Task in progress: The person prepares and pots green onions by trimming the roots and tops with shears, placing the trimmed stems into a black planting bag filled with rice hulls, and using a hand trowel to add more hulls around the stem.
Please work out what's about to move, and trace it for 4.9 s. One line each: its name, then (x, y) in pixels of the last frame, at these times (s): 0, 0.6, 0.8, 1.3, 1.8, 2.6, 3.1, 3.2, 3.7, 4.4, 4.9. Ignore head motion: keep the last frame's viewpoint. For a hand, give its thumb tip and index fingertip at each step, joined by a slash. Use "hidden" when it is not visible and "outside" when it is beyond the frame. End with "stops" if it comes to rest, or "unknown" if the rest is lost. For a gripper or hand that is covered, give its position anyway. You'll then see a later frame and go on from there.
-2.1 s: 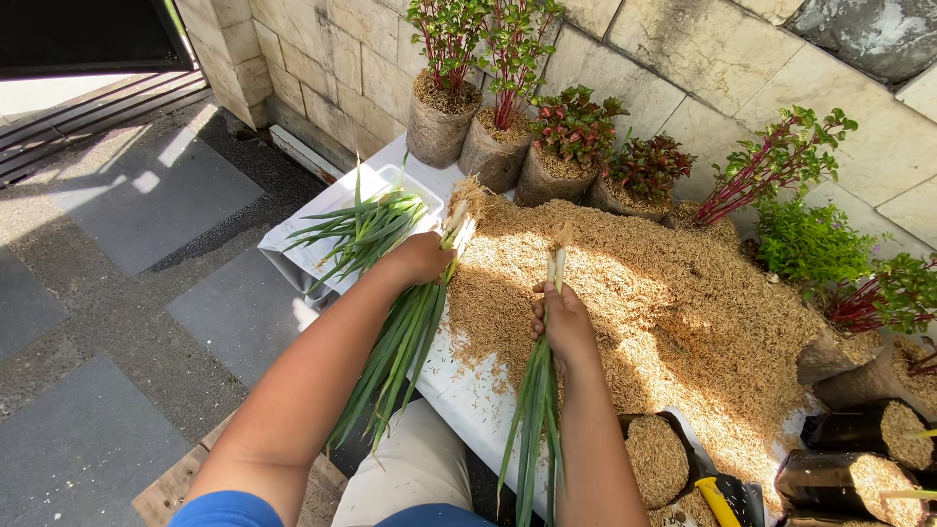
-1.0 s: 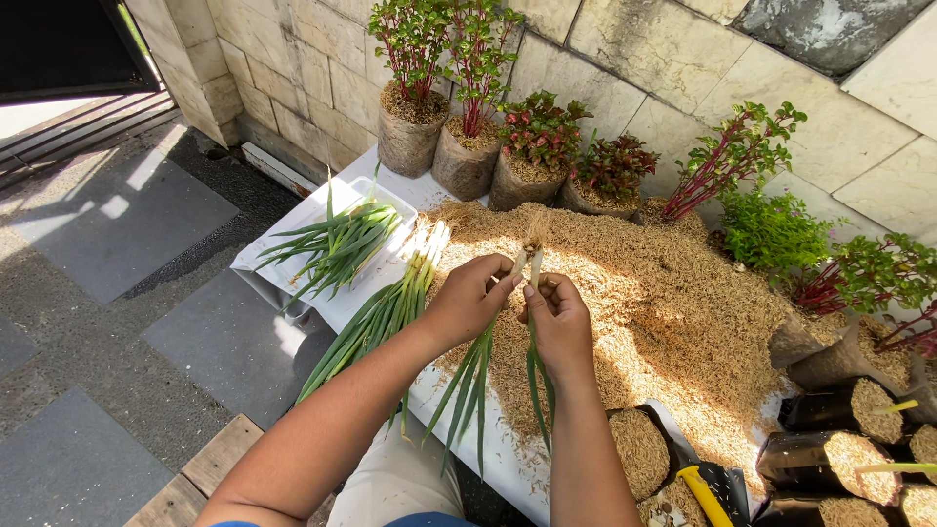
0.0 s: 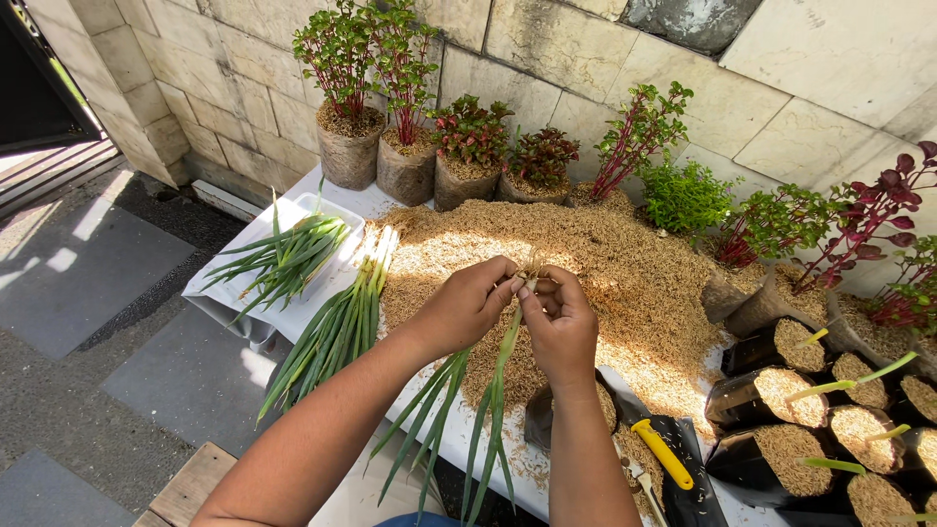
green onion with a white bulb: (511, 337) (538, 349) (539, 351) (554, 354) (511, 355) (474, 325) (477, 324) (481, 327) (516, 332) (590, 383) (592, 379)
green onion with a white bulb: (468, 334) (464, 330) (460, 333) (450, 338) (454, 335) (444, 306) (355, 309) (357, 308) hidden hidden hidden
left hand: (514, 281)/(517, 286) (523, 289)/(522, 297) (520, 285)/(519, 296) (506, 284)/(507, 294) (495, 264)/(489, 265) (447, 309)/(453, 310) (373, 281)/(362, 272) (371, 286)/(363, 273) (521, 346)/(527, 338) (609, 406)/(600, 382) (599, 394)/(593, 376)
right hand: (531, 294)/(545, 273) (542, 302)/(548, 278) (544, 302)/(548, 277) (555, 291)/(564, 273) (513, 294)/(518, 282) (482, 262)/(491, 257) (498, 257)/(503, 254) (509, 259)/(512, 255) (574, 273)/(565, 261) (606, 376)/(601, 376) (637, 370)/(629, 366)

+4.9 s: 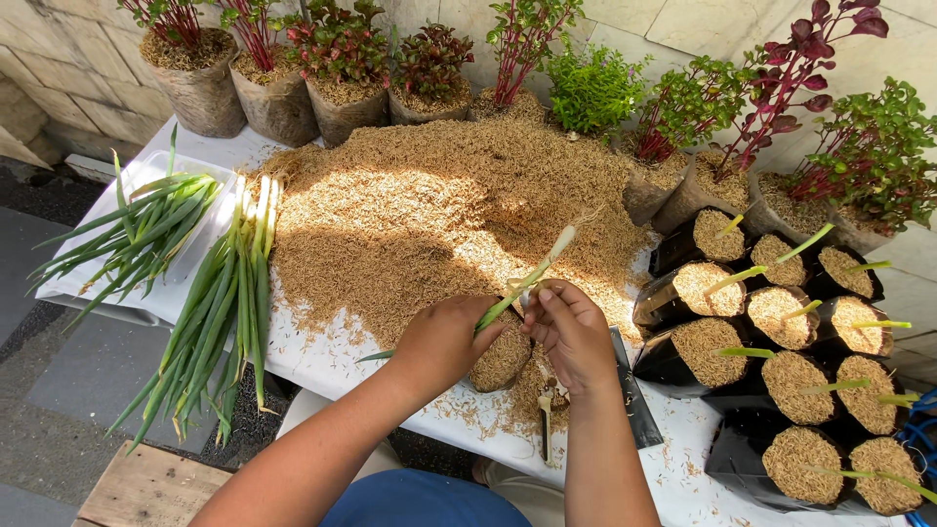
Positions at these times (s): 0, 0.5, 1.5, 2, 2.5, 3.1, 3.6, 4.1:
green onion with a white bulb: (495, 312) (495, 317) (487, 330) (468, 331) stops
left hand: (499, 328)/(495, 309) (499, 336)/(496, 316) (491, 344)/(489, 328) (471, 341)/(475, 343) (464, 346)/(464, 331) stops
right hand: (542, 293)/(535, 290) (518, 302)/(516, 297) (526, 305)/(529, 299) (550, 288)/(551, 284) (519, 308)/(518, 287) (519, 307)/(519, 292) (521, 301)/(518, 294) (516, 305)/(513, 297)

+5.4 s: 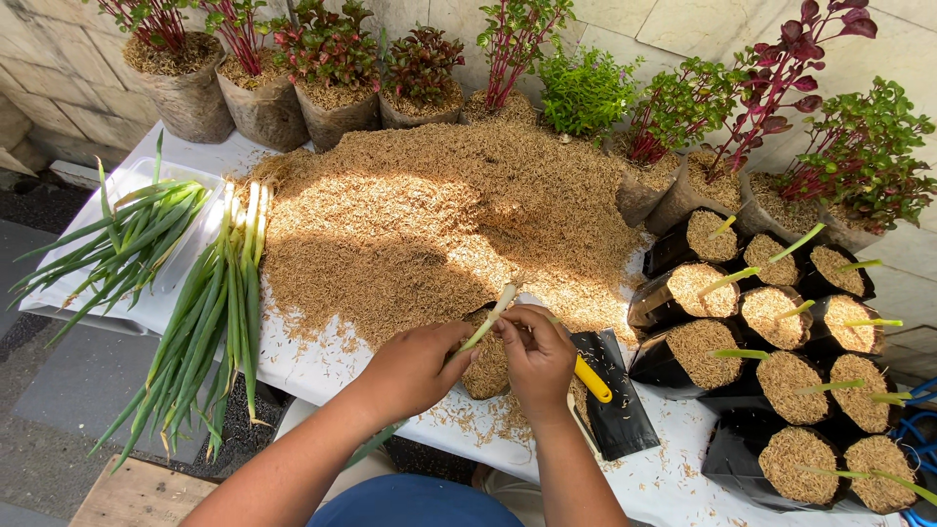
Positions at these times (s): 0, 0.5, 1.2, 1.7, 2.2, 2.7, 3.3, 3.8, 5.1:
green onion with a white bulb: (468, 344) (469, 339) (469, 337) (447, 326) (474, 344) (481, 351) (483, 358) (468, 342) (465, 332)
pruning shears with cream handles: (572, 405) (572, 405) (572, 405) (572, 405) (572, 405) (572, 405) (572, 405) (572, 405) (557, 382)
left hand: (470, 351)/(476, 332) (480, 331)/(485, 349) (471, 339)/(460, 353) (455, 329)/(456, 328) (481, 347)/(479, 374) (482, 351)/(503, 350) (491, 358)/(504, 353) (471, 345)/(484, 337) (467, 336)/(493, 312)
right hand: (507, 319)/(507, 315) (533, 300)/(534, 298) (555, 288)/(555, 285) (573, 299)/(573, 293) (607, 354)/(622, 335) (564, 322)/(576, 276) (527, 367)/(547, 332) (568, 357)/(564, 315) (584, 404)/(565, 402)

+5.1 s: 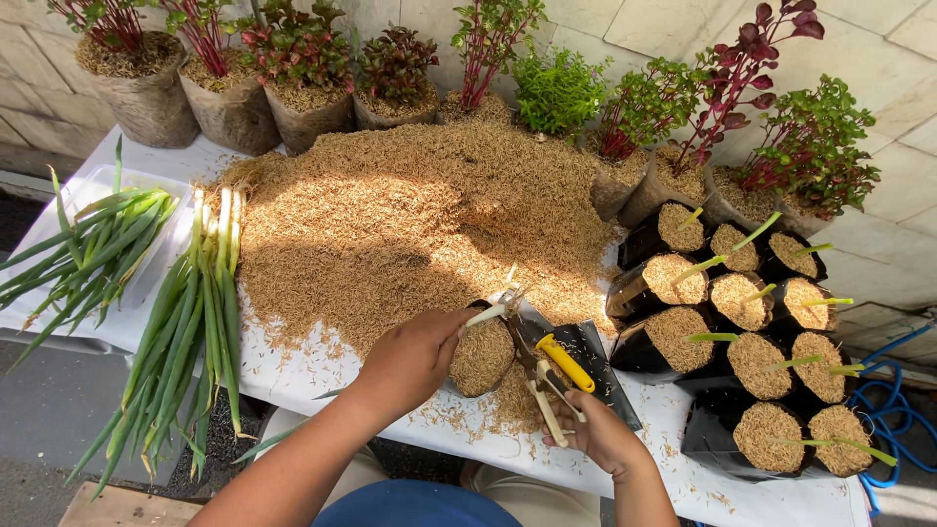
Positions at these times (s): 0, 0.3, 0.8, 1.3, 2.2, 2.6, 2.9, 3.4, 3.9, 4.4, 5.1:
pruning shears with cream handles: (542, 376) (555, 365) (541, 349) (530, 337) (524, 335) (520, 322) (520, 328) (524, 333) (517, 351) (527, 344) (529, 336)
left hand: (453, 336)/(477, 311) (457, 325)/(474, 307) (473, 329)/(486, 312) (477, 333)/(486, 308) (485, 328)/(497, 311) (477, 305)/(481, 284) (468, 305)/(475, 285) (475, 317)/(483, 286) (463, 303)/(474, 281) (475, 326)/(487, 296) (471, 332)/(485, 300)
right hand: (567, 396)/(548, 395) (551, 395)/(536, 363) (526, 372)/(562, 339) (517, 368)/(554, 334) (514, 366)/(538, 344) (510, 338)/(508, 334) (508, 349)/(518, 327) (509, 359)/(531, 333) (501, 375)/(519, 344) (512, 367)/(523, 341) (520, 370)/(545, 341)

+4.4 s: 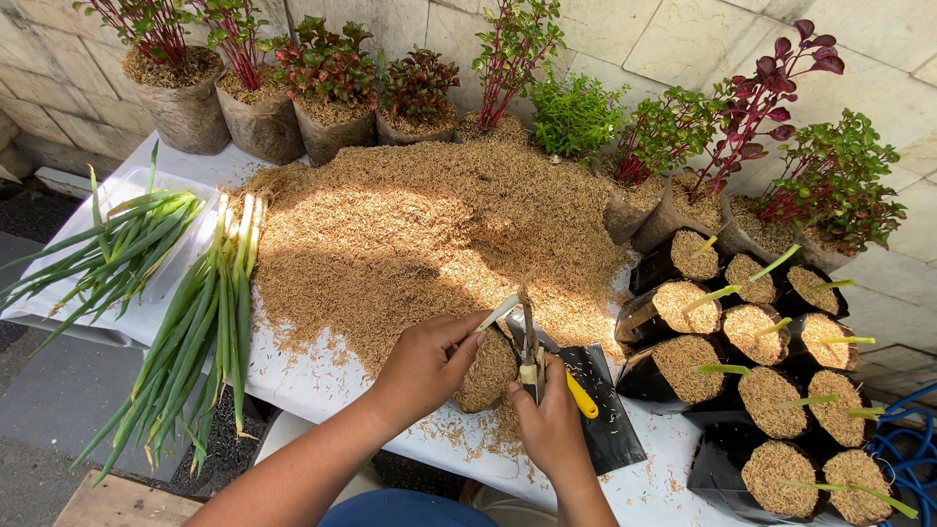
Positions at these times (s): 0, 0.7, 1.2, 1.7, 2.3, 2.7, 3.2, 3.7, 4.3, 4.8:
green onion with a white bulb: (463, 338) (460, 345) (460, 340) (448, 327) (444, 335) (432, 329) (434, 325) (436, 330) (433, 328) (439, 334)
left hand: (478, 341)/(492, 312) (475, 347)/(490, 316) (478, 336)/(490, 308) (467, 323)/(478, 295) (470, 333)/(482, 310) (461, 324)/(462, 307) (468, 320)/(470, 312) (463, 320)/(473, 317) (454, 316)/(468, 313) (467, 329)/(470, 314)
right hand: (514, 386)/(528, 360) (522, 390)/(550, 362) (519, 376)/(544, 359) (517, 364)/(530, 338) (516, 374)/(549, 368) (519, 379)/(544, 354) (521, 383)/(543, 353) (517, 383)/(542, 354) (516, 381)/(534, 384) (518, 380)/(541, 351)

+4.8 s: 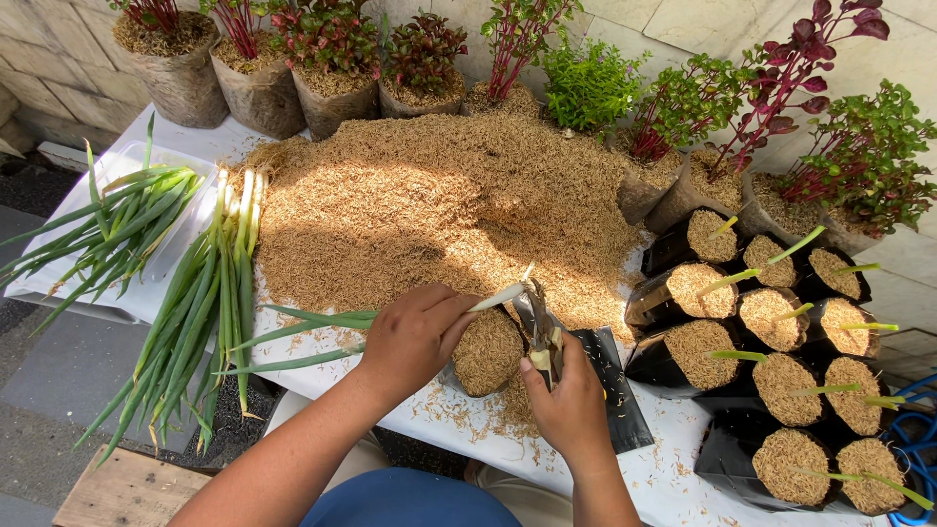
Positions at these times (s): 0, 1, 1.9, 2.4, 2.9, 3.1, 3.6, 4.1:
green onion with a white bulb: (445, 318) (456, 333) (448, 323) (451, 319) (438, 356) (437, 345) (461, 368) (461, 319)
left hand: (474, 313)/(478, 298) (481, 326)/(487, 315) (475, 316)/(475, 304) (471, 315)/(472, 304) (471, 321)/(485, 341) (465, 309)/(483, 306) (491, 344)/(490, 316) (466, 337)/(463, 308)
right hand: (526, 364)/(550, 335) (516, 363)/(571, 342) (515, 360)/(529, 354) (523, 354)/(542, 345) (512, 366)/(557, 337) (529, 355)/(545, 342) (520, 361)/(508, 319) (518, 370)/(502, 333)

